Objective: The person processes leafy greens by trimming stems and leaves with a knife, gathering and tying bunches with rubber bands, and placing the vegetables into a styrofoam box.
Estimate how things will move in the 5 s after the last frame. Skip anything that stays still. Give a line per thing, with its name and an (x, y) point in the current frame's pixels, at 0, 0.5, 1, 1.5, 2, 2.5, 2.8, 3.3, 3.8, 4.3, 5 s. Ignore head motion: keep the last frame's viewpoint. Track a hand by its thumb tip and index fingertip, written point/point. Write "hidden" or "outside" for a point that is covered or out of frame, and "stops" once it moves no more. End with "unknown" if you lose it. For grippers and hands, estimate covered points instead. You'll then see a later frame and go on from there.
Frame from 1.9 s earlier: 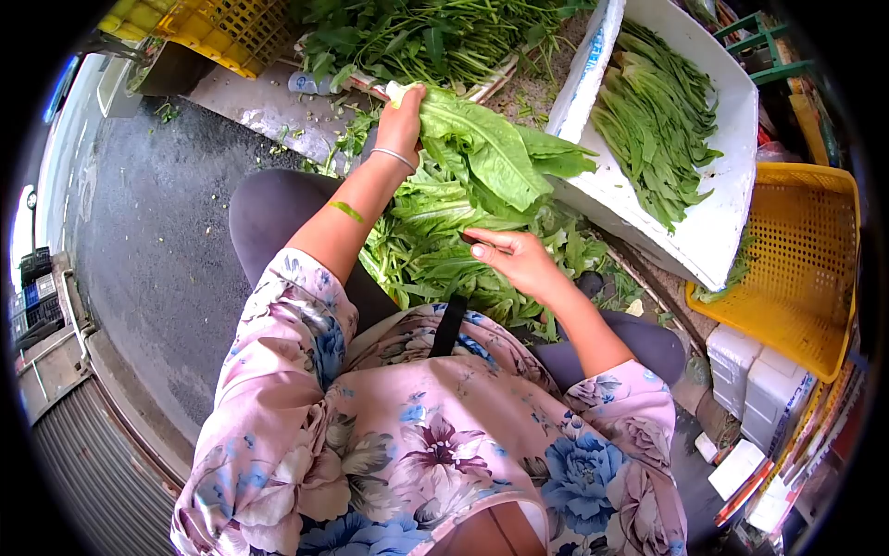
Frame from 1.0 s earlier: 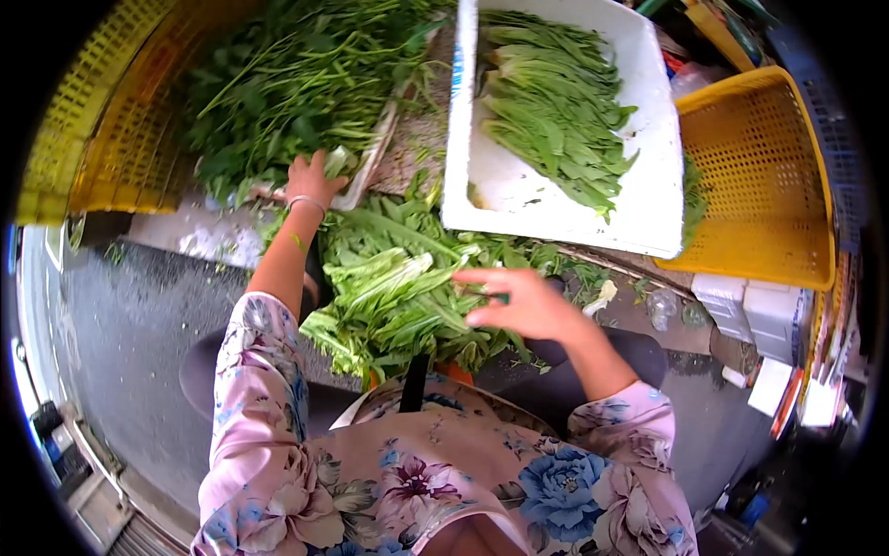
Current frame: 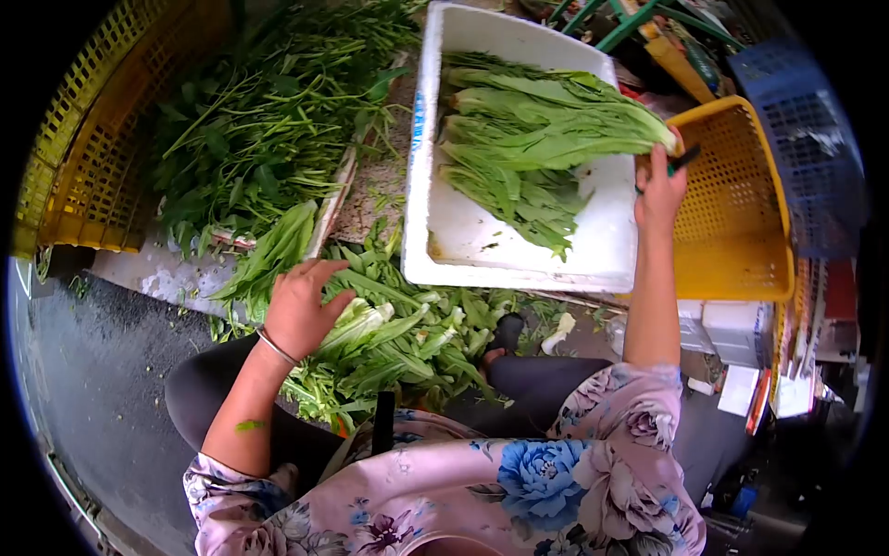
small knife with green handle: (682, 160) (525, 342) (451, 345) (454, 348) (433, 329) (451, 313) (450, 330) (454, 318) (448, 322) (501, 304) (475, 304)
long-leaf lettuce head: (576, 122) (417, 368) (394, 352) (381, 350) (384, 364) (388, 366) (391, 368) (414, 356) (420, 356) (440, 338) (410, 351)
left hand: (350, 297)/(344, 267) (427, 364)/(412, 287) (413, 351)/(391, 307) (394, 352)/(389, 313) (394, 361)/(399, 330) (402, 357)/(404, 327) (413, 346)/(411, 307) (412, 336)/(410, 313) (412, 338)/(403, 326) (372, 336)/(361, 328) (418, 337)/(416, 308)
right hand: (655, 147)/(663, 130) (495, 348)/(491, 304) (447, 333)/(442, 342) (447, 328)/(433, 321) (436, 335)/(425, 317) (445, 321)/(449, 303) (429, 341)/(428, 322) (432, 332)/(441, 316) (428, 338)/(438, 319) (493, 308)/(489, 288) (452, 313)/(454, 303)

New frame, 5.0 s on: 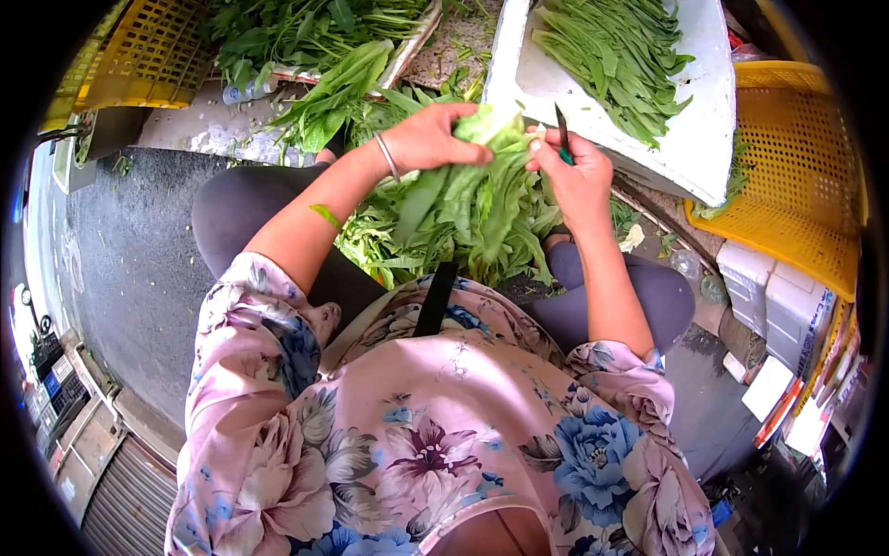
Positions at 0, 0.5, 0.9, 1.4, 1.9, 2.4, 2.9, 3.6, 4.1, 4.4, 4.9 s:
small knife with green handle: (564, 139) (544, 186) (584, 146) (565, 130) (614, 137) (623, 139) (642, 153) (662, 147) (678, 142) (641, 135) (638, 148)
long-leaf lettuce head: (479, 178) (400, 98) (414, 100) (500, 118) (477, 101) (507, 106) (546, 121) (612, 109) (610, 184) (584, 158) (545, 192)
left hand: (492, 160)/(494, 135) (323, 47)/(349, 43) (337, 45)/(363, 45) (493, 155)/(506, 83) (519, 186)/(554, 171) (520, 180)/(538, 164) (467, 107)/(431, 115) (472, 124)/(467, 132) (418, 83)/(413, 95) (349, 39)/(371, 37) (423, 149)/(437, 138)
right hand: (536, 141)/(539, 134) (520, 183)/(520, 174) (576, 132)/(558, 134) (536, 130)/(533, 108) (615, 122)/(589, 89) (630, 121)/(604, 96) (665, 148)/(629, 116) (695, 145)/(668, 109) (671, 138)/(644, 106) (627, 130)/(595, 118) (633, 127)/(614, 120)

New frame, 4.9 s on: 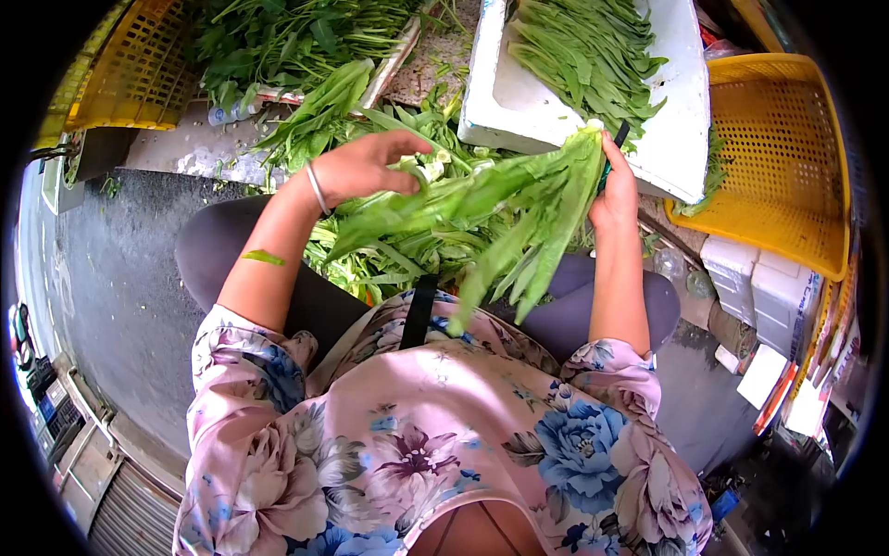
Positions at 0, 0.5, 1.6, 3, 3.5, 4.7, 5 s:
small knife with green handle: (613, 153) (619, 159) (627, 143) (544, 146) (542, 147) (604, 17) (688, 117)
long-leaf lettuce head: (525, 202) (521, 191) (532, 169) (464, 173) (322, 97) (313, 103) (313, 103)
slim long-leaf lettuce head: hidden hidden hidden hidden hidden (580, 43) (593, 105)
left hand: (406, 167)/(419, 155) (440, 182)/(440, 182) (485, 207)/(480, 188) (471, 209)/(464, 142) (329, 77)/(308, 53) (390, 85)/(386, 54) (460, 83)/(454, 50)
right hand: (607, 133)/(589, 127) (616, 136)/(600, 127) (617, 129)/(605, 124) (523, 144)/(520, 141) (527, 152)/(517, 145) (580, 12)/(587, 11) (669, 90)/(651, 67)

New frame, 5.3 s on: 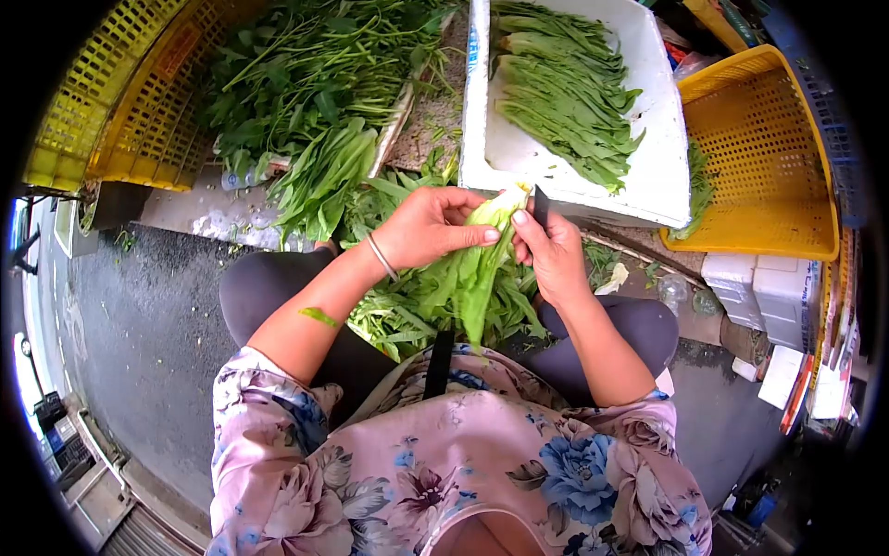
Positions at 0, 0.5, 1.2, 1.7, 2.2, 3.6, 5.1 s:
small knife with green handle: (538, 218) (514, 246) (505, 218) (506, 234) (476, 232) (598, 130) (601, 248)
slim long-leaf lettuce head: (479, 253) (465, 226) (467, 224) (427, 193) (425, 179) (347, 162) (312, 199)
left hand: (491, 240)/(495, 212) (471, 245)/(468, 222) (482, 252)/(459, 209) (385, 130)/(408, 147) (376, 129)/(397, 141) (344, 147)/(333, 123) (448, 220)/(441, 150)
right hand: (518, 214)/(508, 220) (505, 224)/(487, 217) (480, 220)/(482, 213) (500, 240)/(501, 227) (461, 235)/(453, 240) (580, 132)/(581, 133) (554, 248)/(561, 210)

